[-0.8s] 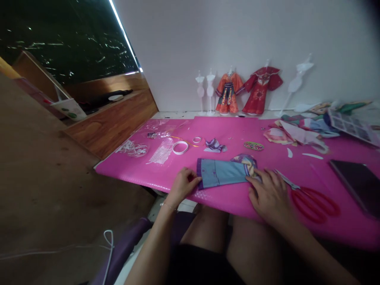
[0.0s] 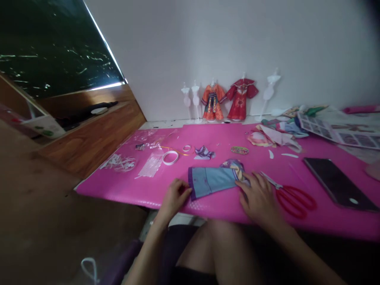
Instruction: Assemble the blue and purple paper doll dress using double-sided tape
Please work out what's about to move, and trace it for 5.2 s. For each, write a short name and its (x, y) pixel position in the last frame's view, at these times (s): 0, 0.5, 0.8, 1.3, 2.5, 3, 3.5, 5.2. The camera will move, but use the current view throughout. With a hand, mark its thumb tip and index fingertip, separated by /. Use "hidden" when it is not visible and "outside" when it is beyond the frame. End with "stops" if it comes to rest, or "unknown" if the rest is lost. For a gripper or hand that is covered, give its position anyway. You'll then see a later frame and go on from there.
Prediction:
left hand: (191, 189)/(189, 190) (208, 195)/(210, 192) (243, 207)/(239, 190) (240, 209)/(238, 191) (196, 209)/(200, 200) (221, 205)/(221, 194) (231, 200)/(227, 190) unknown

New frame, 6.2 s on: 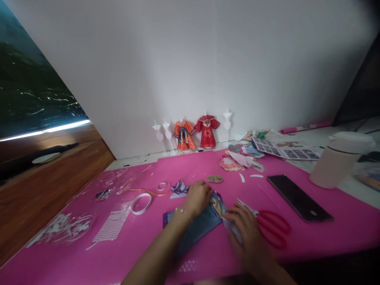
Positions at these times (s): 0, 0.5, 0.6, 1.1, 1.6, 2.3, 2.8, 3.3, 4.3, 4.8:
blue and purple doll dress: (205, 220) (198, 218) (194, 221) (187, 230) (187, 207) (196, 194) (193, 226) (205, 236) (204, 245) (205, 246)
left hand: (212, 191)/(212, 192) (205, 197)/(203, 195) (199, 195)/(196, 194) (193, 194)/(190, 191) (182, 176)/(173, 183) (165, 163)/(162, 174) (157, 171)/(146, 188) (186, 198)/(187, 198) (190, 239)/(195, 226) (196, 243)/(197, 227)
right hand: (232, 227)/(225, 219) (236, 227)/(229, 214) (235, 230)/(229, 215) (220, 229)/(216, 207) (224, 180)/(224, 181) (233, 159)/(235, 156) unknown

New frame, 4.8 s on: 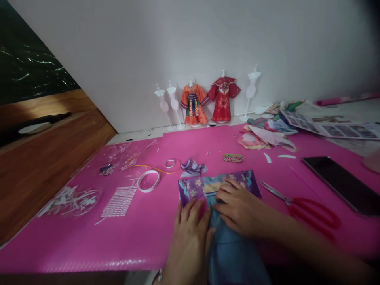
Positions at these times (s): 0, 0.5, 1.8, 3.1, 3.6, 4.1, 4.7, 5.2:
left hand: (213, 227)/(213, 210) (215, 229)/(212, 211) (212, 228)/(214, 207) (220, 230)/(217, 209) (214, 236)/(216, 213) (213, 245)/(219, 224) (213, 248)/(217, 224) (214, 249)/(218, 224)
right hand: (219, 215)/(215, 212) (219, 215)/(209, 208) (221, 205)/(211, 201) (216, 204)/(207, 200) (218, 203)/(208, 200) (217, 202)/(208, 199) (222, 210)/(209, 211) (218, 203)/(206, 201)

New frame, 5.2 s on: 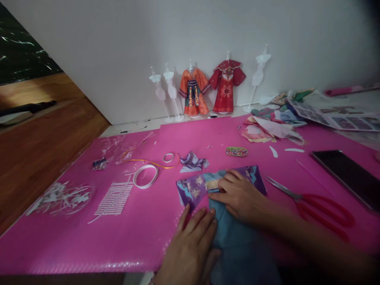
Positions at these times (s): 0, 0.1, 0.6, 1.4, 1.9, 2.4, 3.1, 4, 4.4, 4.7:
left hand: (217, 249)/(221, 223) (217, 249)/(221, 222) (212, 232)/(217, 218) (215, 253)/(219, 234) (216, 234)/(221, 223) (219, 227)/(220, 211) (218, 229)/(220, 211) (217, 227)/(221, 211) (217, 229)/(221, 217) (217, 241)/(225, 227)
right hand: (220, 200)/(208, 197) (220, 199)/(208, 197) (220, 198)/(208, 198) (220, 199)/(208, 197) (219, 199)/(207, 197) (220, 203)/(209, 202) (221, 196)/(209, 193) (219, 200)/(209, 199) (219, 203)/(210, 204) (219, 205)/(211, 205)

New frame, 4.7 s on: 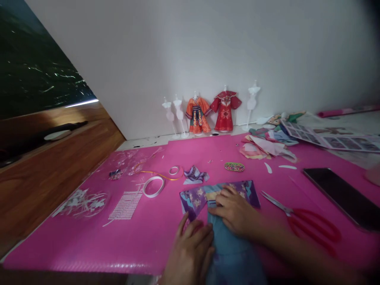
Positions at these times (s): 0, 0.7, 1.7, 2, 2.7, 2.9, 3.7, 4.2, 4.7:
blue and purple doll dress: (226, 237) (226, 241) (221, 216) (221, 214) (216, 212) (216, 212) (217, 216) (220, 216) (235, 220)
left hand: (214, 246)/(221, 234) (214, 244)/(221, 243) (186, 192)/(184, 196) (184, 183)/(184, 188) (181, 178)/(182, 180) (180, 181)/(180, 181) (182, 190)/(180, 186) (184, 197)/(183, 188) (190, 191)/(189, 188)
right hand: (217, 215)/(211, 215) (214, 218)/(209, 215) (247, 182)/(247, 183) (248, 178)/(250, 182) (236, 168)/(235, 170) (238, 172)/(235, 170) (234, 189)/(227, 183) (227, 214)/(219, 192) (245, 223)/(232, 198)

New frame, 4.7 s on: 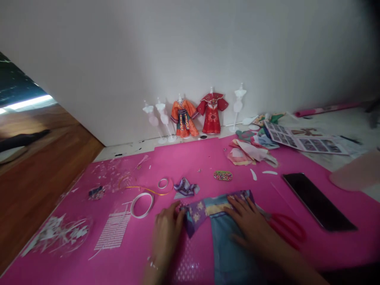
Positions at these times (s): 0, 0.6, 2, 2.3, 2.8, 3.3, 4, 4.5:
left hand: (182, 210)/(181, 203) (186, 188)/(187, 186) (183, 207)/(184, 211) (184, 207)/(184, 211) (186, 224)/(184, 212) (179, 218)/(180, 212) (193, 231)/(192, 217) (199, 239)/(198, 221)
right hand: (235, 233)/(223, 210) (233, 230)/(223, 208) (225, 219)/(219, 213) (195, 212)/(194, 211) (197, 209)/(198, 211) (196, 206)/(197, 208) (198, 205)/(198, 206) (200, 207)/(201, 210)

